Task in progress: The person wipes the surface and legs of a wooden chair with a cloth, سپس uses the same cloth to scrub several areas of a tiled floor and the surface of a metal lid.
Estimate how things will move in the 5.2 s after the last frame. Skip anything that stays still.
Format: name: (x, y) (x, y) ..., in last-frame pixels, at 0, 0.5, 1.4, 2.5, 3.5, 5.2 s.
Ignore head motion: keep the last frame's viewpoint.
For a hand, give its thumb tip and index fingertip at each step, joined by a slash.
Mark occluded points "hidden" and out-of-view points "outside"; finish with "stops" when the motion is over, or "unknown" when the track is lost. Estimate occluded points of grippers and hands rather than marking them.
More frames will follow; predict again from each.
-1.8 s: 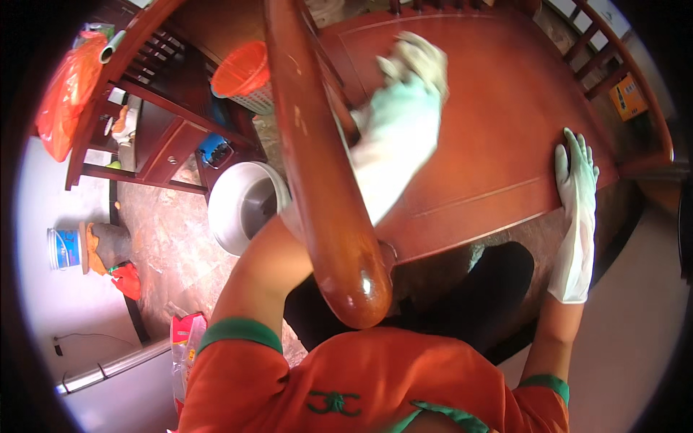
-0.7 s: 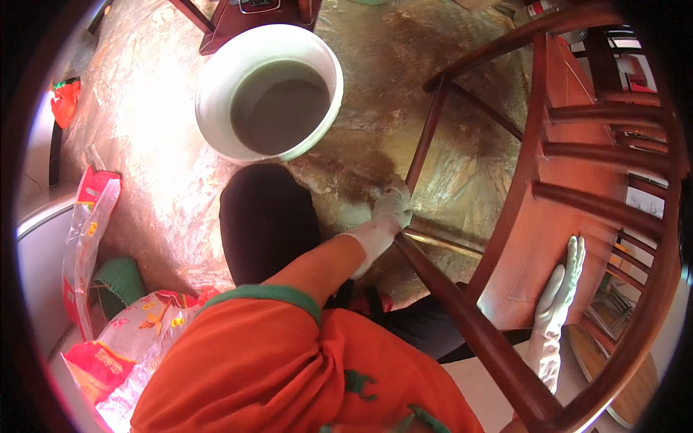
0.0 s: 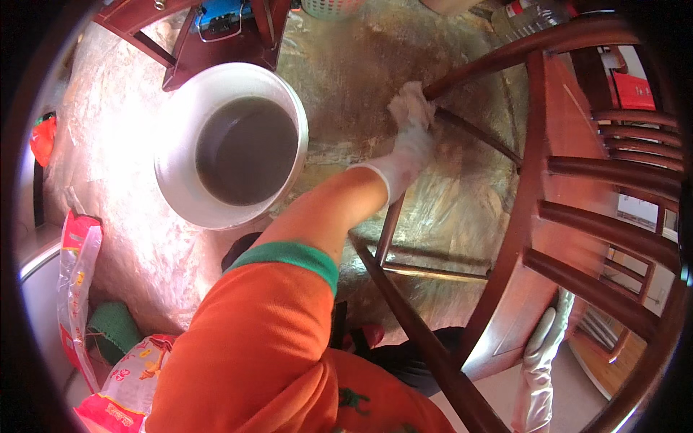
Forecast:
grey-beige cleaning cloth: (412, 106) (374, 246) (404, 78) hidden (578, 249) (491, 353)
left hand: (423, 145)/(421, 134) (413, 219)/(412, 207) (441, 81)/(443, 79) unknown
right hand: (554, 309)/(567, 283) (554, 308)/(566, 281) (555, 311)/(562, 287) (543, 293)/(564, 270) (546, 299)/(580, 278) (488, 361)/(491, 355)

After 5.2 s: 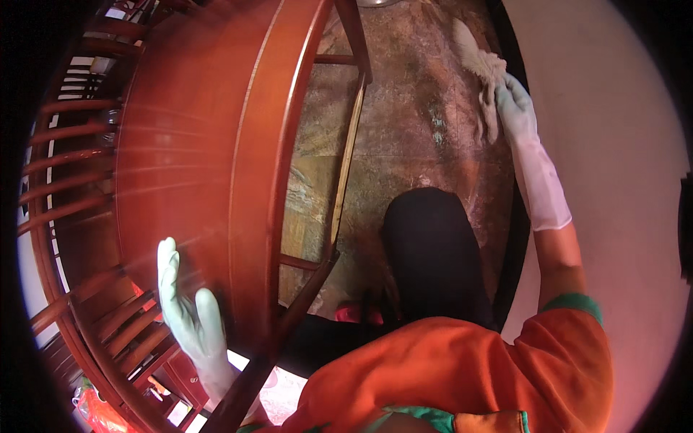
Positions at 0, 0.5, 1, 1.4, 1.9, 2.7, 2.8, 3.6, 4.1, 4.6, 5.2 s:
grey-beige cleaning cloth: (484, 76) (372, 156) (477, 116) (437, 67) (487, 73) (494, 211) (492, 185) (428, 28) (493, 93) (495, 214) (484, 188)
left hand: (198, 294)/(173, 254) (261, 285)/(232, 243) (269, 293)/(226, 238) (267, 235)/(216, 182) (280, 135)/(219, 104) (253, 163)/(203, 116) (254, 168)/(201, 120) (263, 168)/(207, 122) (262, 155)/(212, 113) (230, 152)/(201, 108) (224, 148)/(198, 106)
right hand: (496, 85)/(491, 73) (384, 180)/(366, 169) (458, 124)/(463, 110) (426, 71)/(430, 59) (483, 88)/(495, 77) (497, 215)/(499, 210) (511, 170)/(507, 166) (415, 40)/(414, 31) (483, 94)/(494, 86) (483, 226)/(499, 216) (467, 184)/(482, 176)

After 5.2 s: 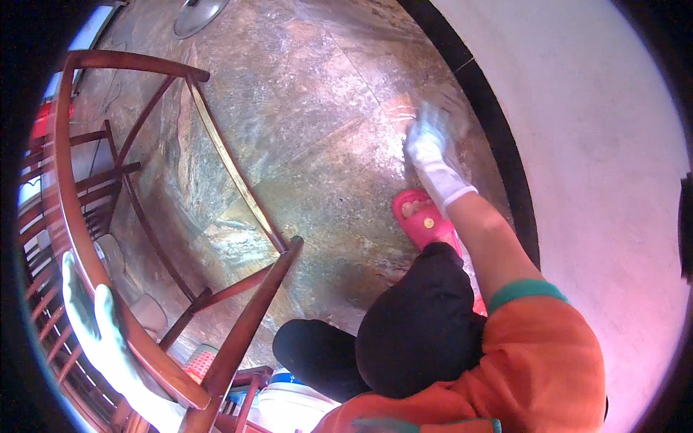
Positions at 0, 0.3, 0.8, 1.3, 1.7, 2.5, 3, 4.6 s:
grey-beige cleaning cloth: (435, 117) (321, 130) (466, 136) (487, 196) (489, 218) (473, 203) (473, 203) (495, 223)
red plastic bag: (479, 305) (479, 305) (479, 305) (479, 305) (479, 305) (517, 326) (480, 350) (488, 381)
left hand: (96, 284)/(67, 260) (95, 281)/(69, 260) (112, 313)/(76, 263) (108, 306)/(73, 260) (91, 281)/(66, 251) (83, 254)/(67, 224) (87, 252)/(66, 218) (88, 274)/(66, 240)
right hand: (412, 123)/(424, 104) (313, 154)/(296, 143) (455, 150)/(458, 133) (495, 232)/(507, 212) (489, 239)/(504, 239) (477, 312)/(509, 306) (470, 366)/(469, 364) (496, 247)/(505, 233)

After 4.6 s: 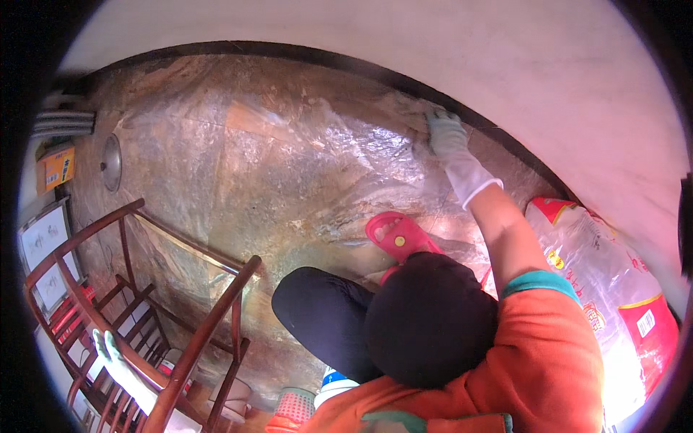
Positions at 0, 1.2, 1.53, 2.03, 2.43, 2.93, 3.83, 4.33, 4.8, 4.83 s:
grey-beige cleaning cloth: (417, 114) (390, 155) (486, 226) (386, 146) (344, 152) (476, 176) (469, 257) (386, 157) (503, 163) (496, 156)
left hand: (111, 343)/(97, 334) (103, 338)/(95, 331) (104, 335)/(93, 328) (109, 345)/(97, 334) (112, 348)/(99, 333) (107, 345)/(98, 333) (107, 343)/(96, 330) (114, 347)/(101, 333) (104, 371)/(100, 359) (109, 382)/(105, 370)
right hand: (431, 132)/(429, 113) (394, 168)/(391, 158) (492, 234)/(501, 226) (363, 161)/(370, 143) (376, 171)/(371, 154) (446, 189)/(464, 170) (470, 253)/(475, 247) (376, 164)/(385, 146) (491, 160)/(497, 150) (486, 158)/(492, 145)

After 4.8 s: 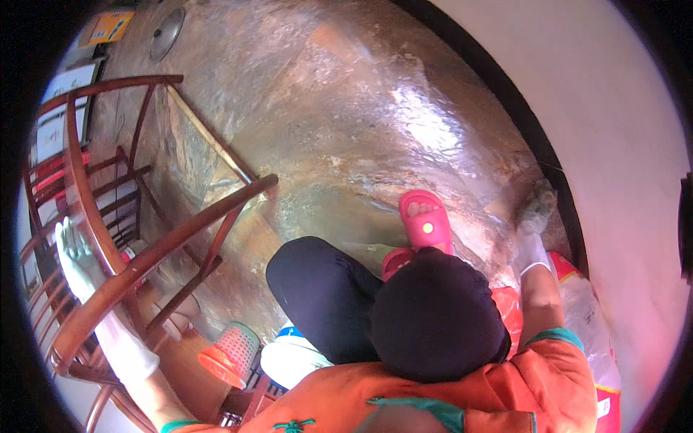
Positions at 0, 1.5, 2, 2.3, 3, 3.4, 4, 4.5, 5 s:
grey-beige cleaning cloth: (537, 199) (378, 125) (363, 154) (267, 232) (293, 368) (326, 333) (321, 340) (305, 377) (305, 369)
left hand: (61, 243)/(63, 228) (223, 332)/(221, 322) (239, 334)/(236, 324) (264, 318)/(257, 307) (314, 373)/(313, 370) (325, 339)/(321, 341) (315, 344)/(314, 343) (304, 396)/(301, 391) (307, 372)/(299, 365)
right hand: (529, 195)/(539, 187) (391, 135)/(372, 132) (353, 137)/(349, 135) (255, 223)/(260, 233) (262, 365)/(255, 359) (268, 355)/(253, 346) (278, 353)/(254, 353) (306, 362)/(296, 363) (302, 380)/(290, 377)

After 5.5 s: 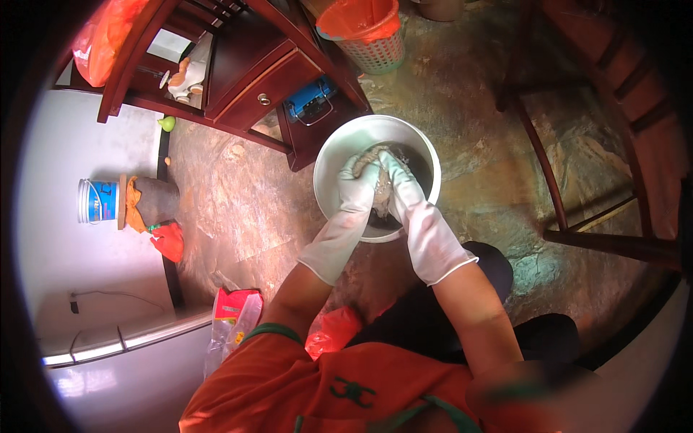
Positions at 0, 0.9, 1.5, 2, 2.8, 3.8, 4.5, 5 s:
grey-beige cleaning cloth: (377, 175) (385, 186) (383, 168) (382, 171) (321, 146) (556, 339) (528, 329) (448, 360)
left hand: (377, 161)/(377, 154) (395, 200)/(395, 184) (396, 159)/(390, 166) (377, 148)/(378, 155) (296, 110)/(306, 109) (578, 221)/(595, 194) (589, 195)/(585, 192) (592, 193)/(585, 191)
right hand: (384, 157)/(379, 151) (387, 160)/(373, 160) (390, 160)/(376, 166) (384, 158)/(379, 175) (391, 146)/(379, 147) (513, 364)/(535, 352) (511, 312)/(527, 317) (421, 375)/(410, 388)

